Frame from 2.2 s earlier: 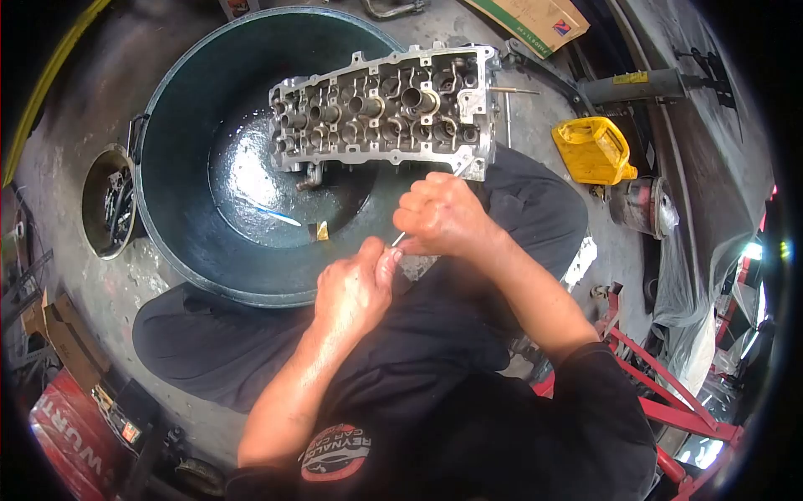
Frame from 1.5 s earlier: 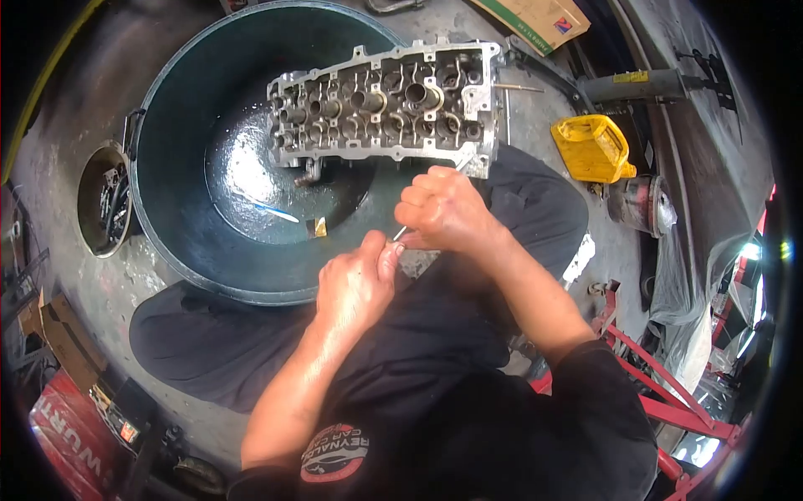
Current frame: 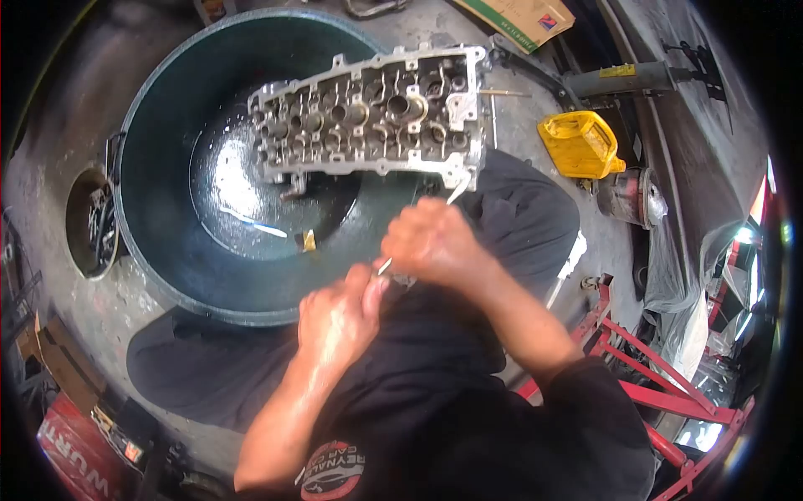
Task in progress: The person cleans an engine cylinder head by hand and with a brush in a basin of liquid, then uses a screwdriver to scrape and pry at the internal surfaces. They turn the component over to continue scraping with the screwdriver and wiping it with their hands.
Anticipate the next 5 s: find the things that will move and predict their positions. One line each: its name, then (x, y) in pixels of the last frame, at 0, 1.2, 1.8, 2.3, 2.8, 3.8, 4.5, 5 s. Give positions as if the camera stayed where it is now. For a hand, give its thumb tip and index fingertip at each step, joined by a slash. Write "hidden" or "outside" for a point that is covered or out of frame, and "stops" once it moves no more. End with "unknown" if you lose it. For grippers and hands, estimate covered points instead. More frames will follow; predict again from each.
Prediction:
flathead screwdriver with yellow and black handle: (386, 264) (384, 263) (386, 257) (388, 257) (377, 267) (387, 262) (413, 263) (419, 271)
left hand: (382, 283)/(370, 279) (381, 275)/(366, 273) (382, 273)/(368, 269) (383, 273)/(370, 272) (376, 279)/(362, 276) (386, 270)/(371, 262) (412, 276)/(392, 261) (420, 283)/(402, 269)
right hand: (387, 264)/(403, 256) (383, 260)/(404, 252) (390, 254)/(408, 249) (394, 251)/(408, 247) (379, 266)/(399, 259) (390, 252)/(400, 250) (411, 256)/(416, 256) (420, 263)/(427, 263)

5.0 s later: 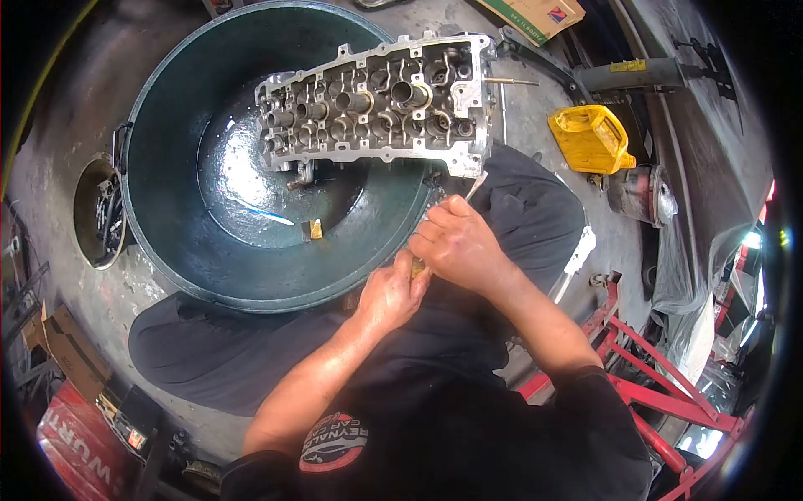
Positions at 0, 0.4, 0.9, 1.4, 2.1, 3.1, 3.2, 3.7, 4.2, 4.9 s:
flathead screwdriver with yellow and black handle: (423, 261) (420, 259) (351, 231) (426, 220) (447, 206) (408, 200) (437, 207) (367, 221) (338, 217) (408, 198)
left hand: (425, 273)/(407, 258) (422, 270)/(409, 252) (369, 249)/(363, 254) (421, 238)/(416, 245) (428, 244)/(432, 246) (407, 234)/(413, 242) (420, 240)/(421, 243) (371, 234)/(376, 259) (339, 226)/(334, 244) (396, 218)/(375, 225)
right hand: (424, 252)/(431, 252) (419, 248)/(423, 247) (455, 222)/(447, 178) (438, 215)/(424, 215) (441, 217)/(416, 233) (406, 204)/(390, 225) (425, 213)/(406, 230) (438, 228)/(444, 199) (415, 234)/(395, 211) (434, 177)/(412, 190)

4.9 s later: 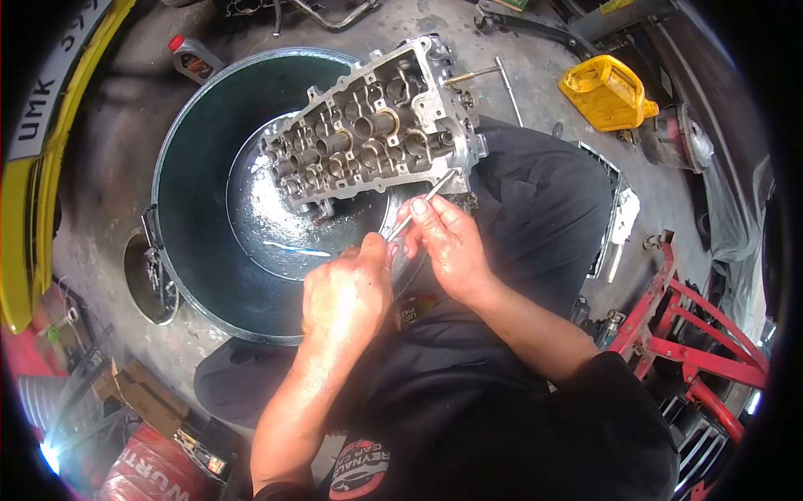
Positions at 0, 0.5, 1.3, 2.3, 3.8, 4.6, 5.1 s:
flathead screwdriver with yellow and black handle: (397, 230) (421, 231) (449, 232) (418, 209) (438, 157) (399, 129) (429, 137)
left hand: (389, 253)/(373, 263) (323, 262)/(326, 263) (447, 240)/(444, 254) (415, 219)/(406, 241) (433, 147)/(391, 133) (389, 128)/(368, 112) (426, 131)/(394, 118)
right hand: (414, 205)/(400, 220) (453, 184)/(466, 171) (454, 192)/(471, 163) (459, 190)/(458, 191) (462, 187)/(464, 195) (452, 194)/(459, 196) (458, 189)/(467, 192)

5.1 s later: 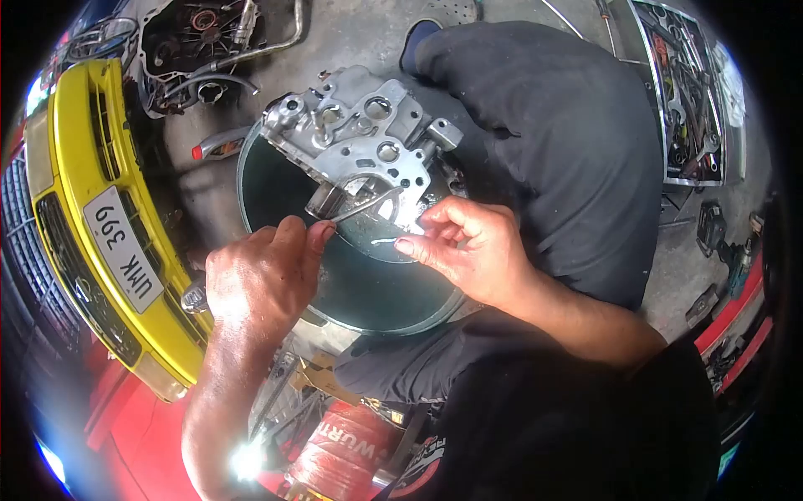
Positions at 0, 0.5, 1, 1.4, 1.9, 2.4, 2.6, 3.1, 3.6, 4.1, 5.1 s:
flathead screwdriver with yellow and black handle: (339, 219) (347, 228) (400, 251) (406, 245) (398, 246) (393, 238) (392, 240) (399, 254) (395, 225) (399, 229) (330, 325)
left hand: (325, 226)/(289, 247) (330, 241)/(297, 262) (367, 353)/(365, 350) (374, 340)/(374, 344) (371, 351)/(380, 345) (372, 344)/(376, 349) (374, 347)/(378, 354) (372, 348)/(376, 358) (395, 357)/(392, 366) (404, 365)/(395, 370) (324, 355)/(324, 346)
right hand: (404, 242)/(427, 229) (416, 243)/(427, 219) (374, 344)/(329, 320) (386, 349)/(331, 307) (397, 352)/(340, 315) (395, 352)/(327, 304) (397, 353)/(331, 311) (390, 358)/(331, 321) (396, 361)/(340, 301) (407, 363)/(349, 311) (415, 335)/(405, 310)

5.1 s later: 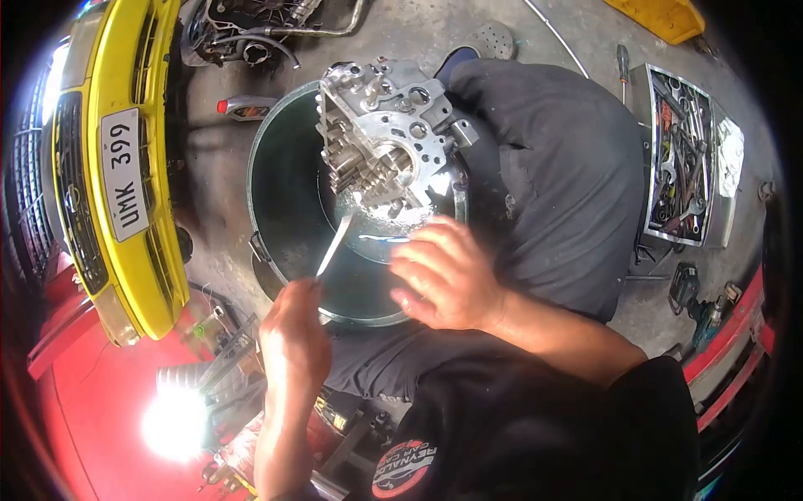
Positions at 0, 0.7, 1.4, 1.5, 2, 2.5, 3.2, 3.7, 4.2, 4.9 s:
flathead screwdriver with yellow and black handle: (322, 269) (341, 187) (336, 217) (316, 219) (327, 192) (361, 193) (384, 209) (384, 210) (384, 206) (377, 210)
left hand: (308, 296)/(310, 289) (315, 223)/(312, 197) (322, 247)/(319, 238) (308, 248)/(304, 241) (301, 238)/(299, 201) (357, 242)/(345, 226) (397, 239)/(392, 241) (392, 233)/(390, 238) (400, 226)/(397, 236) (389, 227)/(386, 236)
right hand: (400, 294)/(398, 266) (410, 230)/(425, 159) (390, 220)/(404, 141) (379, 219)/(391, 141) (386, 224)/(376, 174) (378, 254)/(357, 198) (423, 276)/(396, 215) (436, 282)/(397, 213) (444, 273)/(401, 210) (438, 272)/(397, 213)

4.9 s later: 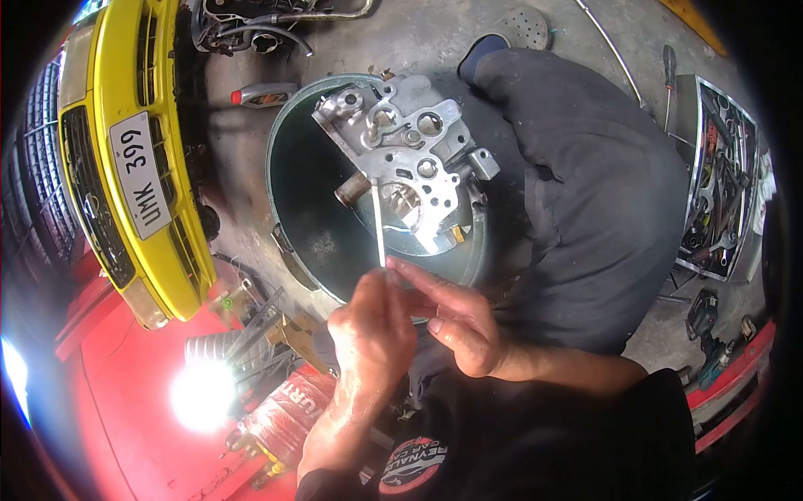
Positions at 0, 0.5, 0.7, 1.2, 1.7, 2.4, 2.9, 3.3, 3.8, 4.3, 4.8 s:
flathead screwdriver with yellow and black handle: (381, 257) (365, 264) (349, 242) (359, 264) (382, 261) (342, 292) (348, 269) (344, 285) (354, 313) (312, 351) (336, 300)
aluminium engine cylinder head: (399, 152) (399, 152) (399, 152) (399, 152) (399, 152) (394, 146) (369, 172) (364, 181) (369, 180) (367, 183) (381, 171)
left hand: (392, 278)/(390, 283) (369, 286)/(367, 287) (339, 265)/(335, 257) (358, 289)/(357, 291) (374, 285)/(373, 290) (348, 312)/(350, 304) (353, 276)/(362, 271) (342, 288)/(351, 280) (341, 298)/(347, 298) (308, 350)/(314, 347) (336, 306)/(341, 298)
right hand: (438, 326)/(402, 262) (433, 325)/(400, 261) (428, 325)/(397, 264) (437, 314)/(420, 280) (439, 269)/(452, 209) (368, 251)/(371, 172) (378, 241)/(380, 169) (385, 239)/(374, 173) (395, 255)/(418, 188) (390, 237)/(363, 182) (394, 232)/(396, 172)

